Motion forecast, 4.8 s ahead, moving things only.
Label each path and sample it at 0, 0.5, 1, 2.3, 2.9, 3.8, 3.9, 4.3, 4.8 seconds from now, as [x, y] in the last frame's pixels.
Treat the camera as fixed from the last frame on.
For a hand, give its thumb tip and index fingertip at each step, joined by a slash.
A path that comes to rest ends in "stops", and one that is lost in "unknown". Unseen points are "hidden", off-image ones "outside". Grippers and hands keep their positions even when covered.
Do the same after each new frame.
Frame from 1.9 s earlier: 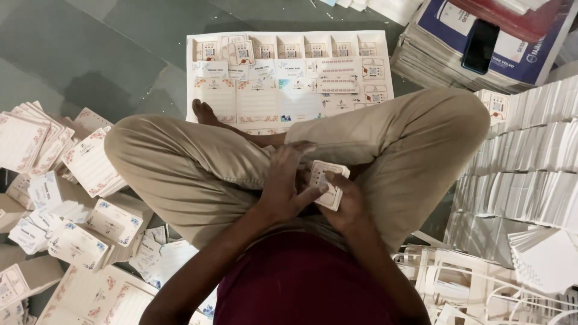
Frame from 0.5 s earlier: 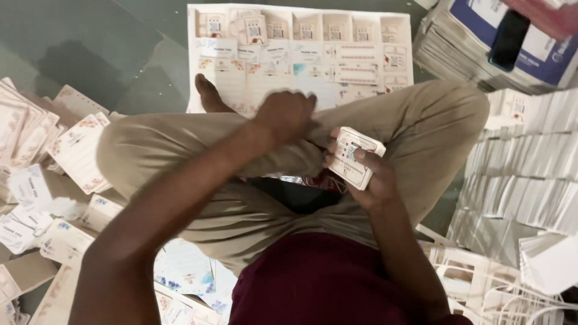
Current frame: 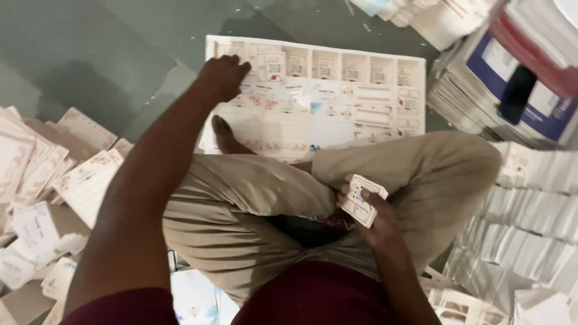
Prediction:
stack of small QR-code cards: [363, 200] [347, 190] [320, 103] [278, 64] [256, 41] [270, 76] [269, 80] [267, 74] [273, 74]
small bundle of QR-code cards: [271, 65] [271, 65] [260, 51] hidden [233, 59] [235, 64] [237, 65] [231, 66] [237, 69]
left hand: [239, 94]/[244, 70] [228, 76]/[232, 64] [273, 84]/[237, 53] [250, 61]/[223, 53] [231, 30]/[219, 48] [227, 24]/[227, 56] [229, 33]/[230, 59] [235, 43]/[238, 56] [237, 46]/[238, 63]
right hand: [365, 192]/[350, 180] [347, 183]/[332, 173] [309, 94]/[307, 86] [262, 76]/[269, 58] [245, 41]/[251, 30] [262, 85]/[265, 66] [261, 78]/[257, 70] [267, 69]/[251, 61] [278, 67]/[257, 62]

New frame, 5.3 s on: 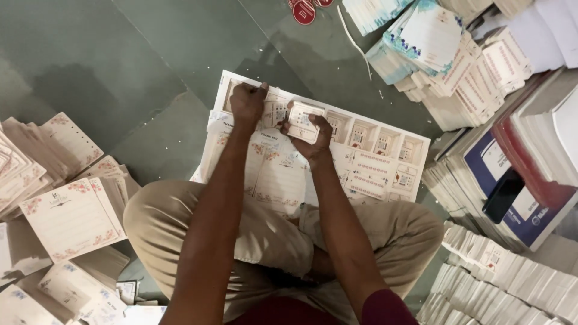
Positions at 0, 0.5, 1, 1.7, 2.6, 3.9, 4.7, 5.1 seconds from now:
stack of small QR-code cards: [305, 122] [303, 124] [304, 127] [305, 116] [318, 159] [324, 177] [305, 59] [301, 73]
small bundle of QR-code cards: [275, 114] [272, 117] [270, 122] [278, 113] [304, 144] hidden hidden hidden
left hand: [268, 86]/[262, 95] [257, 79]/[260, 98] [259, 75]/[262, 93] [277, 106]/[272, 83] [301, 154]/[301, 130] [328, 205]/[322, 152] [270, 115]/[250, 99] [266, 113]/[257, 107]
right hand: [313, 118]/[291, 105] [312, 121]/[289, 107] [316, 125]/[288, 115] [315, 109]/[289, 100] [339, 136]/[310, 134] [345, 156]/[304, 143] [324, 63]/[326, 65] [276, 104]/[278, 98]

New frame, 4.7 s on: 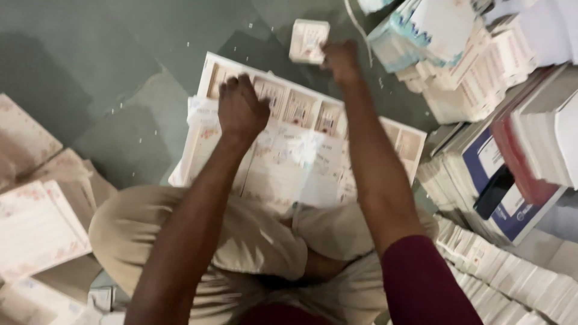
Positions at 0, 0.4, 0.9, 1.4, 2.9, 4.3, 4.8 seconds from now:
stack of small QR-code cards: [309, 42] [302, 60] stops
thin bundle of QR-code cards: hidden hidden hidden hidden hidden [275, 105] [320, 54]
left hand: [266, 101]/[246, 81] [261, 98]/[252, 91] [264, 85]/[258, 86] [261, 85]/[260, 83] [266, 92]/[247, 81] [263, 74]/[270, 89] [267, 85]/[255, 78]
right hand: [328, 48]/[329, 51] [273, 90]/[276, 83] [270, 86]/[272, 93] [270, 112]/[272, 97] [267, 78]/[267, 88] [269, 121]/[273, 97] [321, 48]/[325, 39]

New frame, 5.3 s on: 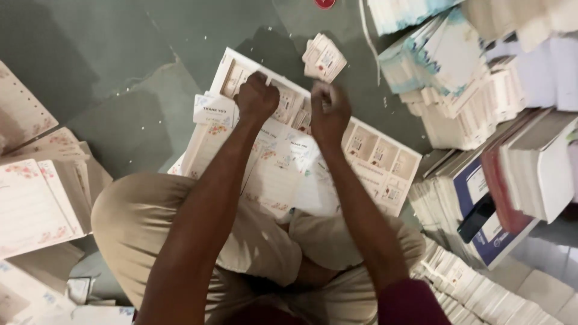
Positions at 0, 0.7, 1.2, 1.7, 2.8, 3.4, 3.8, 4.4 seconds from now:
large die-cut printed card sheets: [298, 153] [302, 157] [303, 166] [310, 159] [309, 154] stops
left hand: [271, 85]/[263, 79] [281, 82]/[270, 79] [299, 85]/[294, 79] [290, 94]/[289, 85] [290, 98]/[285, 98] [293, 95]/[289, 79] [295, 93]/[284, 95] [295, 92]/[284, 90]
right hand: [310, 91]/[316, 85] [296, 100]/[302, 87] [302, 112]/[309, 97] [294, 94]/[286, 87] [274, 96]/[279, 91] [281, 97]/[284, 89] [310, 71]/[309, 67] [298, 78]/[301, 78]

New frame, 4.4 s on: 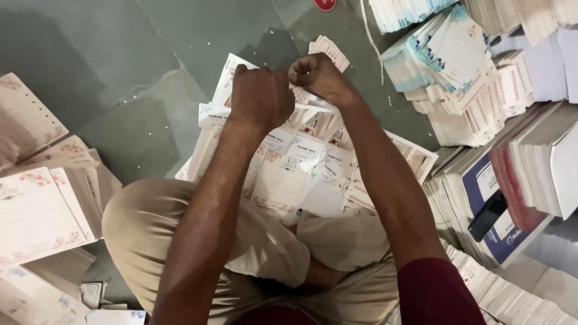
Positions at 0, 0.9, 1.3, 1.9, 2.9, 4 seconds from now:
white-edged printed card piece: hidden hidden hidden hidden [295, 86] [356, 77]
left hand: [287, 93]/[276, 90] [290, 87]/[273, 94] [281, 87]/[274, 95] [281, 95]/[275, 83] [288, 88]/[279, 85] [301, 82]/[280, 90]
right hand: [291, 77]/[293, 78] [286, 89]/[290, 80] [291, 77]/[287, 73] [307, 65]/[300, 85] [289, 94]/[295, 95] [366, 78]/[372, 89]

